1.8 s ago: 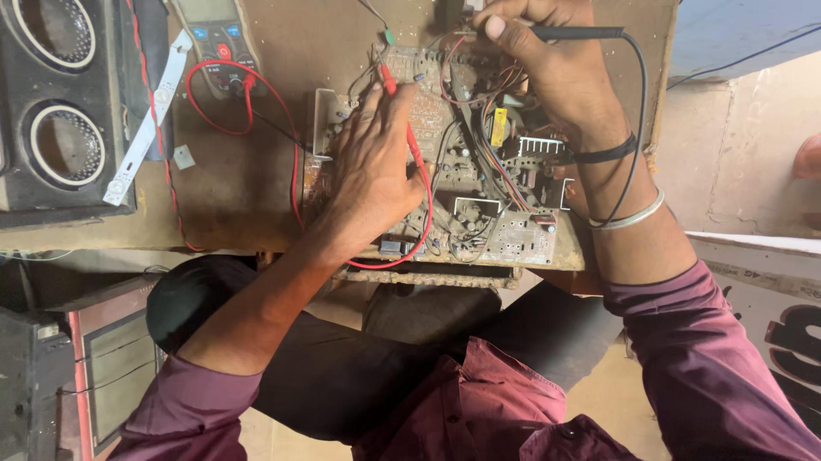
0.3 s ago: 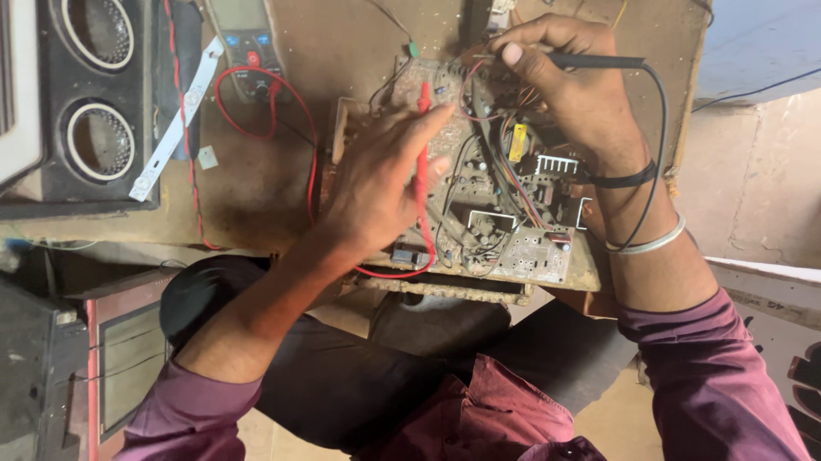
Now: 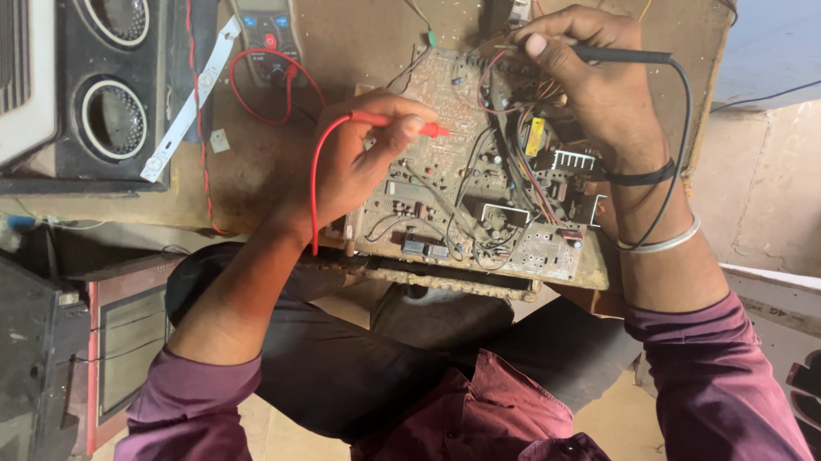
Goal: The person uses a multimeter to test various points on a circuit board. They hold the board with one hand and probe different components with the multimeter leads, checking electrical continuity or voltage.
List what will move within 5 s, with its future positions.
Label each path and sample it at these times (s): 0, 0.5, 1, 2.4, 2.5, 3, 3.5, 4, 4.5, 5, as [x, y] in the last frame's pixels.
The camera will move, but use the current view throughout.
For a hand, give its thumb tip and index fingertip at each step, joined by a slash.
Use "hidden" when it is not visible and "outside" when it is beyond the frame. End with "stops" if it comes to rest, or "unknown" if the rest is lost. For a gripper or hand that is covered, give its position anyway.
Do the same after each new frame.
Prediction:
red multimeter probe: [398, 124] [397, 117] [383, 118] [380, 115] [378, 114] [377, 114] [367, 104] [369, 107] [356, 97] [351, 101]
left hand: [420, 121]/[432, 121] [419, 136]/[420, 123] [400, 136]/[396, 124] [396, 132]/[389, 122] [392, 131]/[386, 121] [392, 128]/[386, 116] [382, 119]/[377, 108] [384, 122]/[378, 113] [367, 114]/[362, 106] [367, 123]/[356, 122]

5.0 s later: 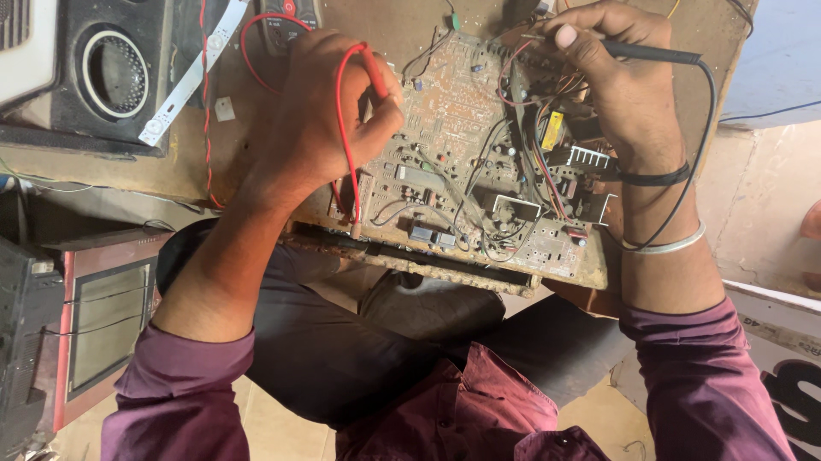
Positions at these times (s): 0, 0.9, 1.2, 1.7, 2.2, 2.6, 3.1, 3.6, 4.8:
red multimeter probe: [377, 77] [380, 106] [381, 114] [384, 117] [384, 116] [385, 118] [386, 120] stops
left hand: [390, 102]/[380, 100] [392, 138]/[385, 126] [389, 143]/[385, 127] [391, 145]/[391, 130] [393, 143]/[390, 130] [394, 147]/[392, 131] [397, 149]/[396, 131] [397, 145]/[398, 130] [396, 154]/[398, 137]

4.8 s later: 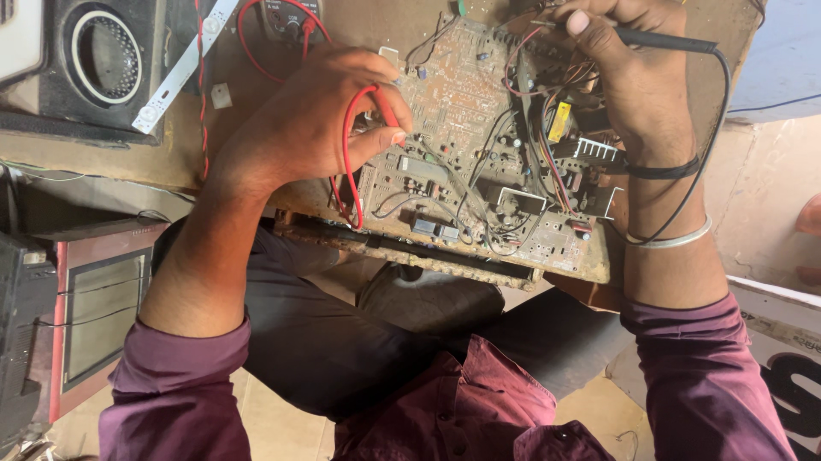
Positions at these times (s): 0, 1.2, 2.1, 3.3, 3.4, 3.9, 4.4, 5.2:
left hand: [398, 145]/[400, 127] [397, 151]/[390, 144] [395, 154]/[394, 142] stops

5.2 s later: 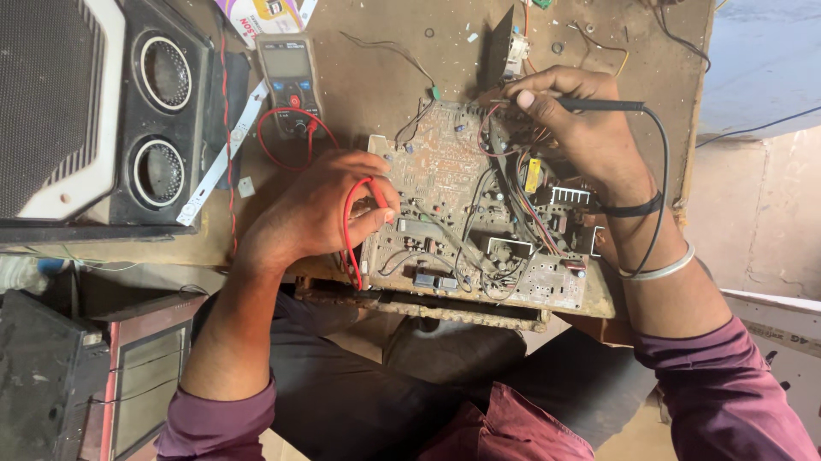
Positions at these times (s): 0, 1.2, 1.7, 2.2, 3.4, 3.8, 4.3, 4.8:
red multimeter probe: [380, 199] [409, 183] [405, 174] [408, 172] [409, 173] [410, 175] [391, 167] [394, 171]
black multimeter probe: [588, 104] [498, 188] [539, 150] [490, 188] [486, 189] [485, 189] [474, 183] [477, 179]
left hand: [392, 219]/[386, 208] [430, 192]/[433, 174] [427, 187]/[417, 168] [422, 188]/[413, 172] [424, 190]/[415, 174] [425, 193]/[417, 175] [405, 184]/[398, 172] [408, 188]/[400, 178]
right hand: [523, 99]/[516, 97] [453, 207]/[439, 185] [478, 152]/[473, 144] [479, 204]/[458, 188] [470, 207]/[451, 189] [469, 208]/[451, 190] [451, 204]/[442, 184] [455, 187]/[451, 172]

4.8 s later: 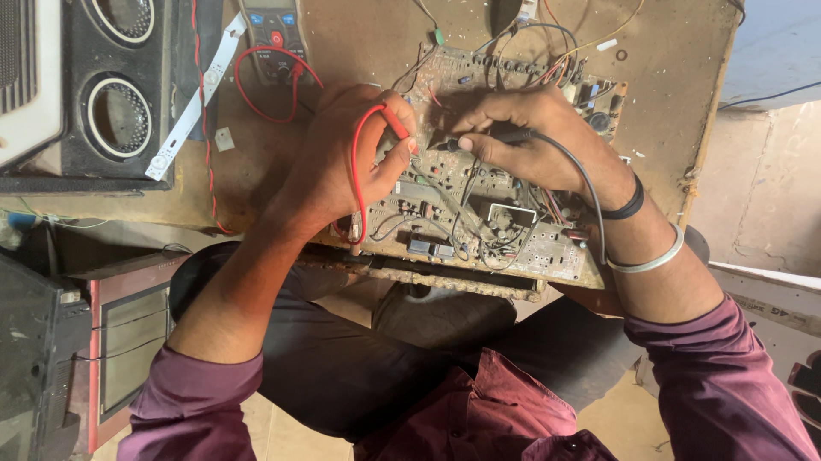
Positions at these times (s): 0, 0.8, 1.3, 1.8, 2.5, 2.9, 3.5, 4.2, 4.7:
red multimeter probe: [398, 127] [401, 128] [384, 111] [382, 102] [381, 109] [381, 108] [370, 109] [370, 108] [378, 105]
black multimeter probe: [490, 140] [492, 140] [505, 118] [498, 114] [481, 132] [479, 130] [480, 138] [470, 143] [469, 142]
left hand: [413, 147]/[404, 135] [413, 145]/[407, 135] [406, 123]/[392, 117] [397, 113]/[392, 97] [395, 120]/[391, 112] [390, 122]/[390, 110] [385, 125]/[380, 114] [388, 127]/[380, 118] [392, 124]/[385, 112]
right hand: [465, 148]/[461, 131] [467, 151]/[464, 136] [476, 121]/[468, 115] [472, 125]/[461, 99] [469, 147]/[448, 124] [464, 144]/[447, 122] [467, 151]/[446, 132] [456, 160]/[432, 136] [452, 161]/[431, 134]

